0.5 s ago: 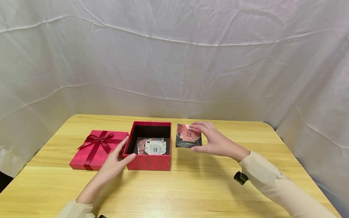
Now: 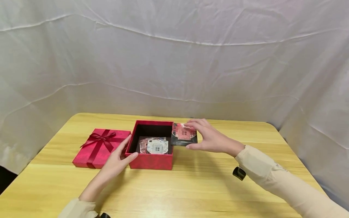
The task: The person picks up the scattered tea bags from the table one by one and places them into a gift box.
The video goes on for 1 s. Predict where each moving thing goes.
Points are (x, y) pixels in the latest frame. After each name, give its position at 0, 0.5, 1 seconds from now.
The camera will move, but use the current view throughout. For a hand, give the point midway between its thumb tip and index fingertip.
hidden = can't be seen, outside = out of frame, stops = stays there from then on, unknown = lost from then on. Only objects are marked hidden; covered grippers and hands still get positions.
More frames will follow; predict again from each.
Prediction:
red and black tea bag packet: (184, 134) (178, 133) (177, 135)

